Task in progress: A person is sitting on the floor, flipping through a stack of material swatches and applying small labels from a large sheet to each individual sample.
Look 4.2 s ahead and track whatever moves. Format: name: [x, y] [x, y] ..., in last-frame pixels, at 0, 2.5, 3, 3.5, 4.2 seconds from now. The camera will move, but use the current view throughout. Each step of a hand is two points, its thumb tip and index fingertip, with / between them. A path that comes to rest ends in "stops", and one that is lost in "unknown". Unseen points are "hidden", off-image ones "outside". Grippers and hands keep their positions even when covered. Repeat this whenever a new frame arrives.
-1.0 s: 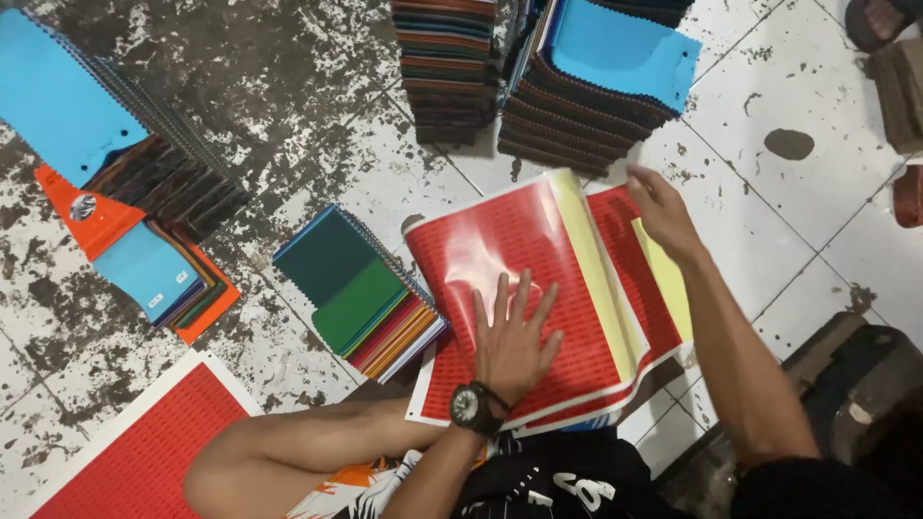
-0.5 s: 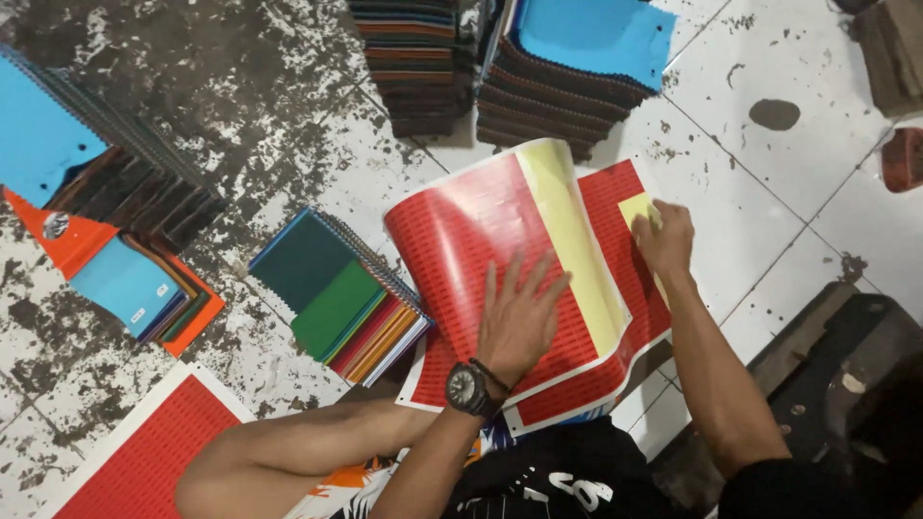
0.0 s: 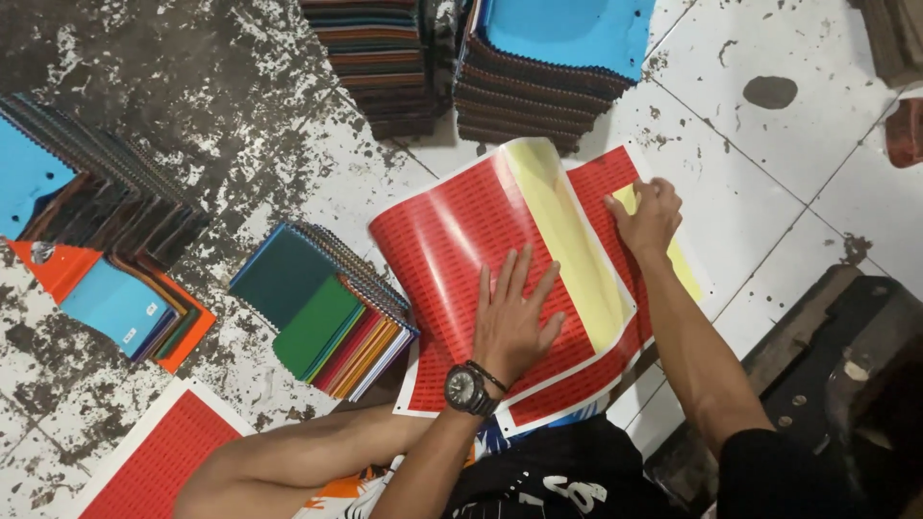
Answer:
red label sheet with short yellow patch: [613, 245] [602, 171] [579, 258] [547, 264] [523, 272]
red label sheet with long yellow strip: [500, 281] [492, 370] stops
left hand: [564, 312]/[558, 265] [416, 293]/[370, 213] [449, 298]/[446, 238] [580, 334]/[551, 272] [551, 338]/[519, 276]
right hand: [608, 202]/[639, 184] [793, 83]/[826, 28] [697, 186]/[704, 180] [688, 175]/[681, 161] [661, 210]/[659, 200]

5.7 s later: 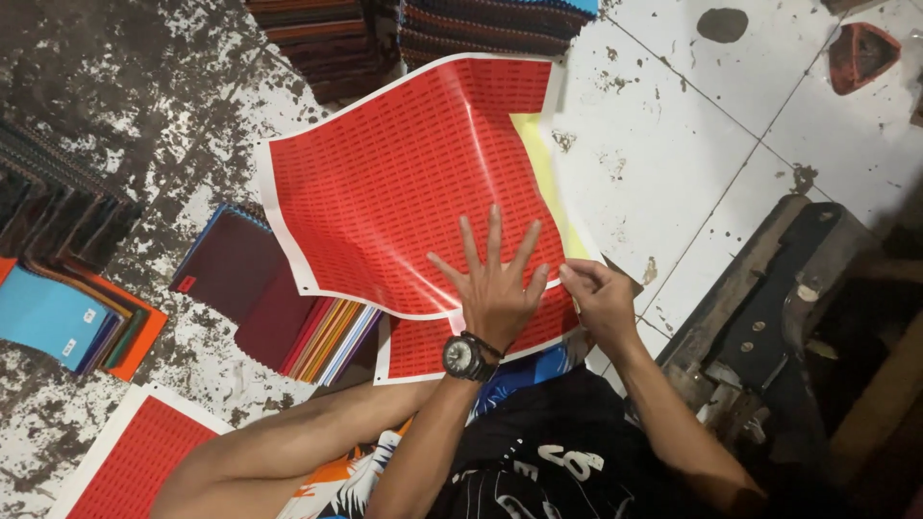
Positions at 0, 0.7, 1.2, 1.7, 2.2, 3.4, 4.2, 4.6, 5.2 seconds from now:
left hand: [546, 260]/[543, 223] [548, 269]/[566, 244] [549, 272]/[557, 247] [562, 262]/[555, 261] [541, 290]/[536, 227] [548, 276]/[518, 217] [541, 260]/[491, 211] [540, 260]/[531, 214] [543, 264]/[535, 225]
right hand: [551, 269]/[556, 260] [557, 271]/[567, 262] [592, 263]/[588, 260] [578, 282]/[577, 258] [558, 278]/[570, 269] [555, 270]/[565, 265] [589, 272]/[581, 246] [552, 267]/[564, 260] [571, 264]/[580, 263]

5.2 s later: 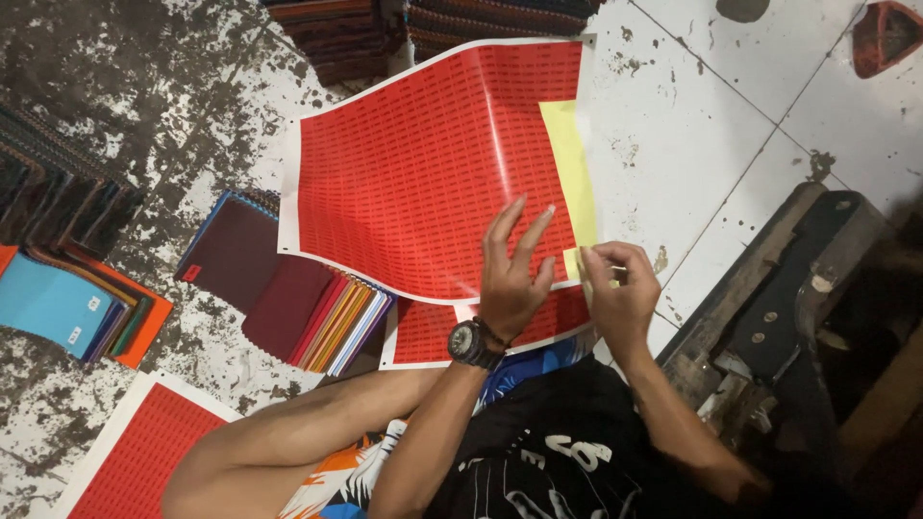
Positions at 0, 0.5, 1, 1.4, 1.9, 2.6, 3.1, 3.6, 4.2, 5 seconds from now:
red label sheet with short yellow patch: [440, 173] [442, 177] [439, 176] [437, 173] [443, 202] [491, 192] [457, 219] [446, 226] stops
multicolored fabric swatch stack: [281, 285] [281, 285] [281, 285] [281, 285] [281, 285] [281, 285] [281, 285] [300, 279] stops
small red label: hidden hidden hidden hidden hidden [140, 349] [145, 349] [134, 343] [143, 327] [147, 313]
small red label: hidden hidden hidden hidden hidden [93, 337] [108, 336] [96, 334] [107, 319] [117, 307]
small red label: hidden hidden hidden hidden hidden [172, 408] [171, 401] [153, 386] [161, 367] [163, 351]
left hand: [555, 252]/[548, 212] [547, 245]/[510, 202] [550, 243]/[535, 192] [515, 228]/[456, 183] [235, 410]/[276, 339] [83, 400]/[151, 347] [90, 389]/[158, 348] [67, 375]/[141, 338] [80, 359]/[149, 325] [90, 341]/[157, 310]
right hand: [583, 253]/[591, 251] [573, 260]/[582, 245] [561, 251]/[573, 249] [551, 282]/[562, 272] [473, 257]/[472, 223] [552, 279]/[583, 259] [491, 219]/[490, 189] [232, 241]/[215, 231] [219, 248]/[219, 245] [223, 251]/[216, 243]

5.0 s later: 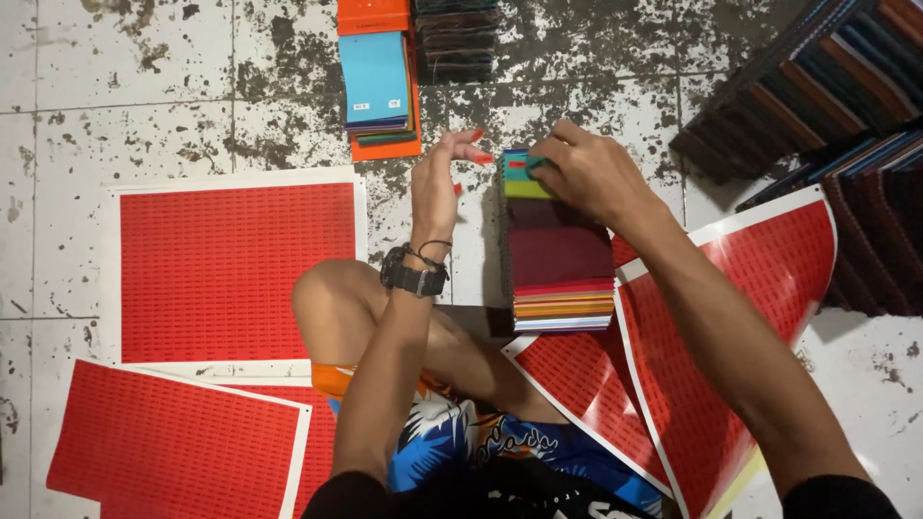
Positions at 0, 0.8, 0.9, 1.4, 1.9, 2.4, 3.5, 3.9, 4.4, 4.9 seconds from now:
small red label: [483, 157] [487, 161] [484, 158] [486, 159] [488, 160] [507, 165] hidden hidden [515, 161] hidden
small red label: [477, 136] [482, 137] [480, 135] [481, 138] [483, 137] [484, 129] hidden hidden [488, 145] [491, 150]
left hand: [445, 136]/[483, 161] [451, 137]/[487, 162] [447, 136]/[483, 160] [450, 138]/[487, 160] [451, 139]/[489, 159] [464, 137]/[501, 143] [488, 175]/[509, 169] [492, 170]/[513, 164] [465, 178]/[473, 120] [464, 179]/[476, 128]
right hand: [537, 170]/[540, 161] [533, 162]/[542, 160] [537, 166]/[548, 165] [534, 163]/[540, 154] [535, 174]/[532, 164] [528, 173]/[521, 167] [534, 179]/[531, 177] [536, 167]/[534, 148] [528, 162]/[536, 158] [530, 158]/[544, 168]

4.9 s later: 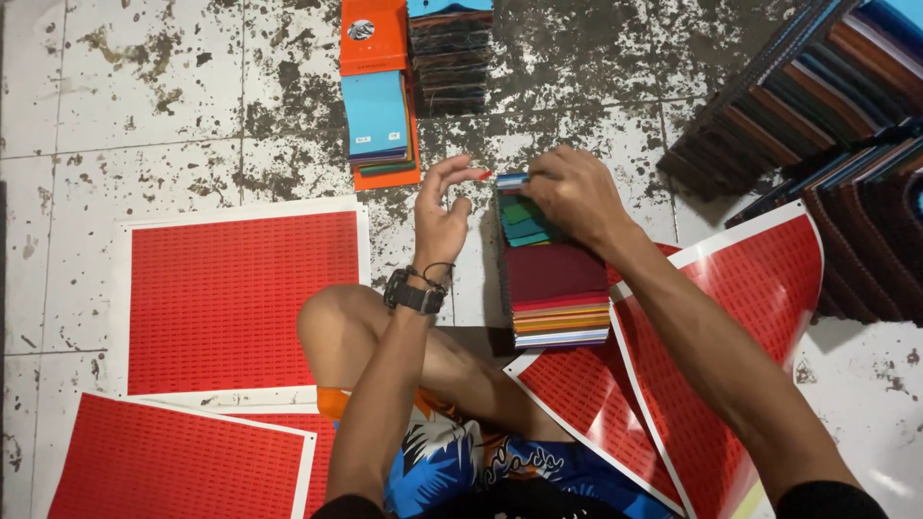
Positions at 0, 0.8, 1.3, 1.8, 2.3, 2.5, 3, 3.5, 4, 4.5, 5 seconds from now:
small red label: [485, 176] [513, 186] [510, 187] [512, 187] hidden hidden hidden hidden hidden hidden hidden
small red label: hidden hidden hidden hidden [495, 180] [505, 194] [514, 191] [515, 188] hidden hidden hidden
left hand: [461, 204]/[470, 156] [466, 204]/[487, 178] [480, 196]/[505, 195] [485, 194]/[506, 196] [466, 196]/[471, 148] [476, 187]/[471, 142] [470, 197]/[482, 161] [481, 200]/[505, 195] [490, 197]/[505, 194] stops
right hand: [522, 183]/[536, 192] [525, 198]/[519, 197] [523, 199]/[521, 198] [535, 188]/[532, 169] [532, 210]/[534, 207] [526, 204]/[519, 196] [524, 201]/[520, 200] [521, 198]/[519, 196] [538, 191]/[536, 175] [528, 179]/[539, 189] [532, 198]/[535, 185]

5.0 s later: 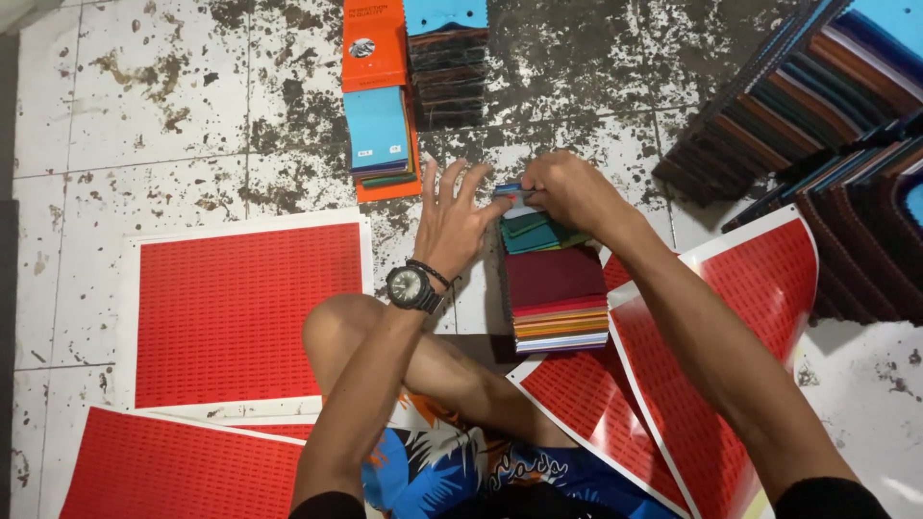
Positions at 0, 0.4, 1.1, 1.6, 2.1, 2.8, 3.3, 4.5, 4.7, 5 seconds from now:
small red label: hidden hidden [459, 230] hidden hidden hidden [509, 213] [511, 198] hidden hidden
left hand: [490, 210]/[502, 209] [488, 212]/[505, 210] [472, 194]/[471, 158] [460, 213]/[482, 205] [485, 207]/[499, 206] [480, 192]/[475, 163] [512, 155]/[504, 137] [487, 221]/[502, 207] [485, 222]/[504, 205] [478, 226]/[500, 207]
right hand: [530, 207]/[533, 194] [526, 199]/[537, 206] [517, 211]/[512, 207] [517, 207]/[513, 208] [521, 212]/[517, 211] [534, 210]/[539, 213] [514, 220]/[506, 216] [530, 209]/[525, 191] [541, 199]/[538, 184] [540, 198]/[544, 196]

